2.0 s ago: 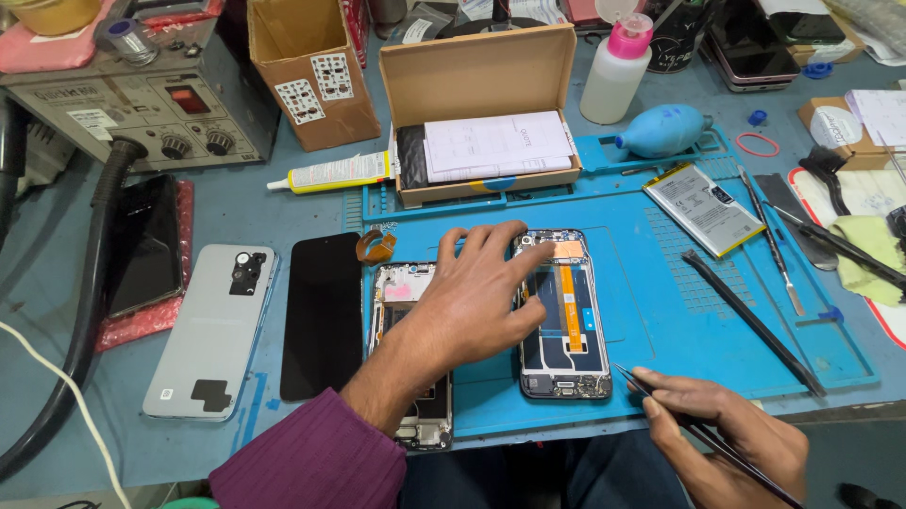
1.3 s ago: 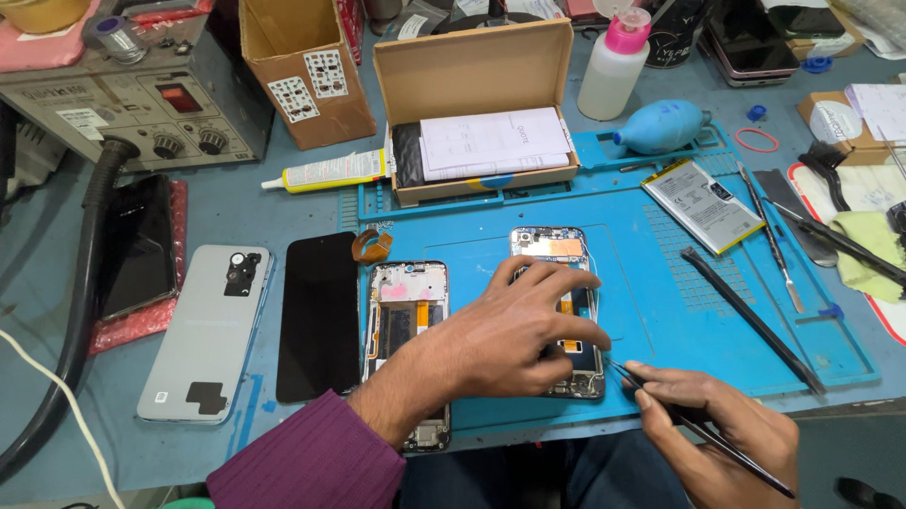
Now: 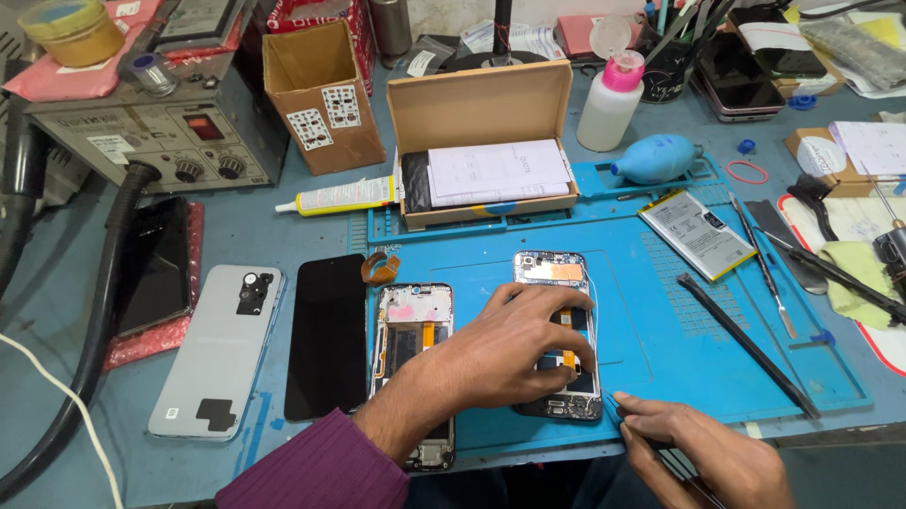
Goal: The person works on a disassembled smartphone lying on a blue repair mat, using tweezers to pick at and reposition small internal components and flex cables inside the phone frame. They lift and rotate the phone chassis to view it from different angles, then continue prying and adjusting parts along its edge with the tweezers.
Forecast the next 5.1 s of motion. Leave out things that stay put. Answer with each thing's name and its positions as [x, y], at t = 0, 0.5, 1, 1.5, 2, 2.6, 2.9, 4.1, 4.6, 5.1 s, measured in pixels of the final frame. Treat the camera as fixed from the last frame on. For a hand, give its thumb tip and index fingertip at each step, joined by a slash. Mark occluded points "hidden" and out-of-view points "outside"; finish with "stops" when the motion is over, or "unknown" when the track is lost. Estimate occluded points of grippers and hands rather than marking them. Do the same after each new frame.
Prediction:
black tweezers: [679, 462] [669, 473] [672, 480] [672, 475] [697, 432] [704, 443] [709, 446] [640, 338] [608, 275] [617, 343]
open phone chassis with circuit board and orange flex cable: [556, 334] [556, 334] [556, 334] [555, 333] [556, 334] [556, 334] [556, 334] [554, 337] [573, 324] [569, 319]
left hand: [567, 385]/[584, 374] [567, 385]/[582, 374] [566, 384]/[584, 373] [566, 385]/[584, 371] [565, 384]/[585, 370] [565, 385]/[586, 385] [564, 384]/[583, 371] [539, 287]/[526, 233] [526, 286]/[498, 215] [519, 291]/[508, 221]
right hand: [631, 438]/[636, 426] [621, 434]/[631, 429] [629, 446]/[637, 439] [629, 458]/[637, 438] [637, 428]/[636, 416] [637, 426]/[638, 418] [648, 417]/[647, 407] [603, 319]/[603, 277] [581, 271]/[580, 228] [565, 361]/[598, 283]

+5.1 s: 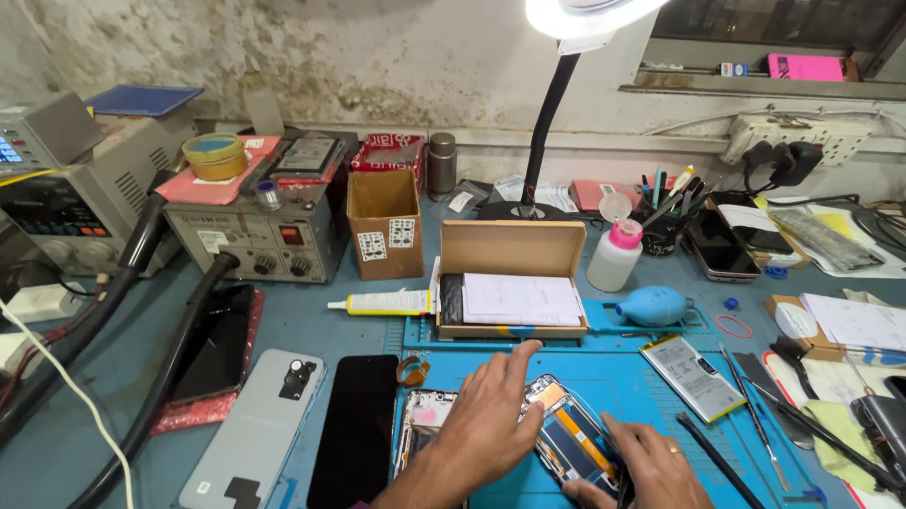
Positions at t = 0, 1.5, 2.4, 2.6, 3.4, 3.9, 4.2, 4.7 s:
black tweezers: [623, 474] [697, 440] [695, 444] [696, 441] [695, 443] [706, 437] [672, 434] [617, 463]
open phone chassis with circuit board and orange flex cable: [578, 443] [595, 464] stops
left hand: [537, 408]/[531, 344] [518, 402]/[536, 369] [543, 369]/[532, 367] [544, 359]/[536, 360] [504, 354]/[500, 348] [523, 415]/[528, 409] [520, 420]/[527, 402] [519, 418]/[529, 401]
right hand: [573, 487]/[605, 411] [654, 439]/[648, 401] [647, 419]/[642, 398] [649, 418]/[643, 398] [661, 418]/[652, 395] [664, 419]/[664, 386] [658, 414]/[655, 388] [611, 481]/[626, 430]

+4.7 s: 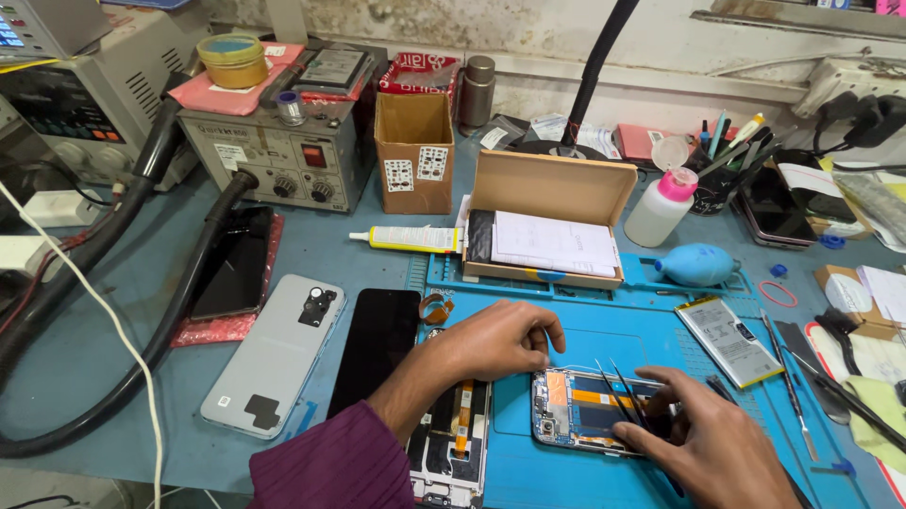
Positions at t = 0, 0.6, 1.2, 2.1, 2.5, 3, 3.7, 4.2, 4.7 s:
black tweezers: [638, 418] [630, 311] [613, 330] [606, 336] [605, 337] [603, 337] [615, 330] stops
left hand: [544, 365]/[555, 350] [573, 351]/[580, 328] [540, 350]/[539, 339] [541, 375]/[551, 357] [542, 375]/[552, 359] [544, 378]/[555, 362] [546, 386]/[560, 369] [550, 377]/[558, 364] [550, 377]/[557, 366]
right hand: [630, 435]/[651, 387] [640, 317]/[641, 281] [597, 355]/[589, 340] [590, 361]/[583, 350] [588, 364]/[582, 351] [589, 364]/[582, 353] [603, 355]/[595, 340] [594, 360]/[587, 344] [596, 358]/[588, 346]

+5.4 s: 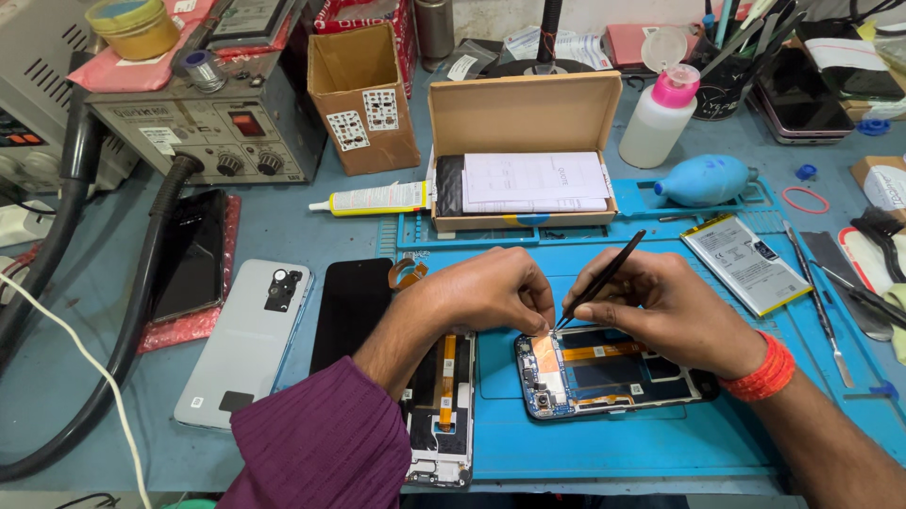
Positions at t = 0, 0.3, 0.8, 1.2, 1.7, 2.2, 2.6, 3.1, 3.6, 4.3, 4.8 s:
black tweezers: [600, 280] [602, 279] [606, 277] [607, 276] [607, 275] [612, 273] [613, 272] [612, 272] [613, 272] [612, 274] [627, 271]
right hand: [586, 311]/[578, 297] [588, 310]/[579, 293] [592, 309]/[583, 292] [593, 308]/[583, 291] [593, 304]/[584, 290] [599, 304]/[589, 288] [600, 305]/[590, 286] [598, 303]/[589, 287] [597, 303]/[589, 285] [596, 307]/[585, 294] [610, 303]/[602, 295]

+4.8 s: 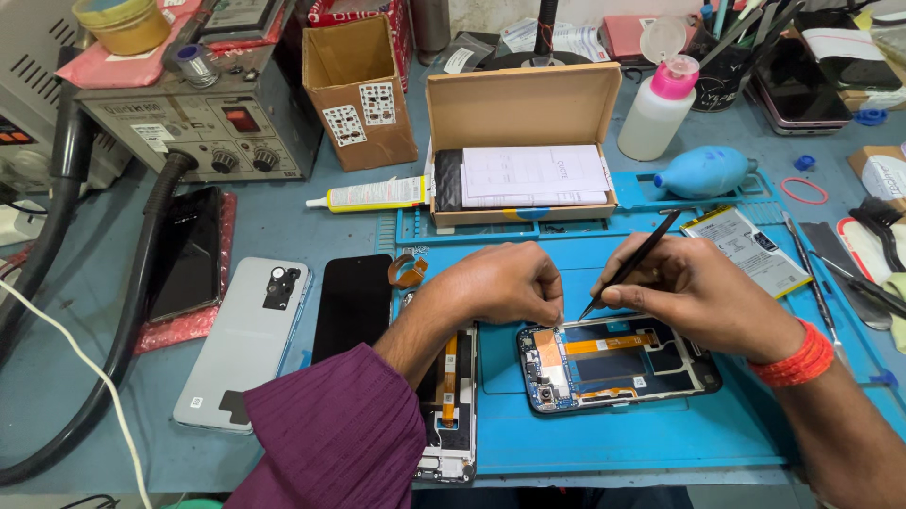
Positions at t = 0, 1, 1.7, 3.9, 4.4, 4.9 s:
black tweezers: [628, 264] [643, 262] [641, 264] [661, 264] stops
right hand: [612, 297]/[604, 289] [626, 292]/[615, 281] [623, 294]/[612, 283] [646, 292]/[643, 278] stops

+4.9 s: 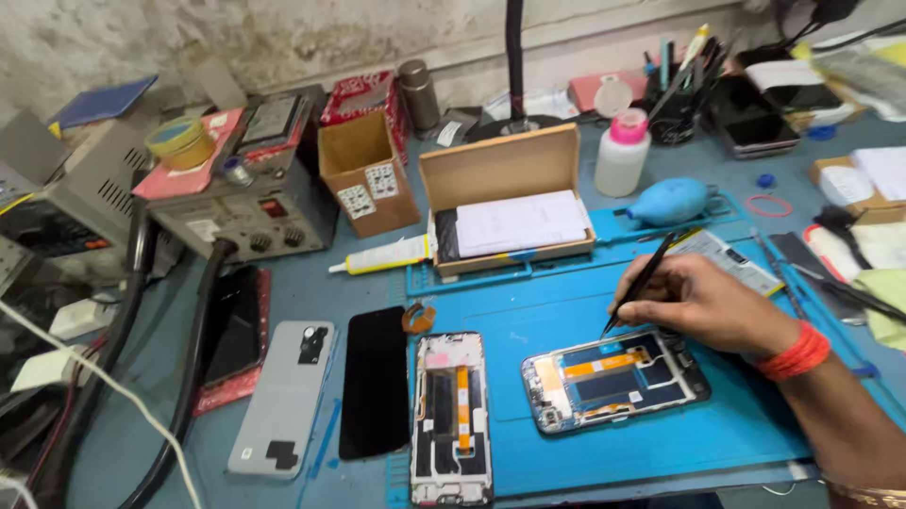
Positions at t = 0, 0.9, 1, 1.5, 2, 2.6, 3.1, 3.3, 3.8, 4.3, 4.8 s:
black tweezers: [637, 284] [643, 285] [645, 286] [650, 290] [667, 305] [678, 315] [693, 319] [695, 320] [726, 326] [734, 331] [757, 330]
open phone chassis with circuit board and orange flex cable: [614, 380] [613, 381] [612, 381] [608, 375] [590, 372] stops
left hand: outside [577, 354]/[584, 338] [577, 350]/[587, 337] [574, 344]/[587, 340] [558, 334]/[580, 330] [557, 336]/[580, 332] [560, 335]/[579, 332] stops
right hand: [628, 311]/[618, 305] [629, 313]/[621, 307] [632, 312]/[625, 309] [634, 314]/[628, 311] [642, 328]/[641, 326] [653, 333]/[648, 332] [661, 338]/[654, 334] [664, 340]/[660, 338] [695, 346]/[682, 338] [701, 348]/[692, 342] [715, 345]/[710, 335]

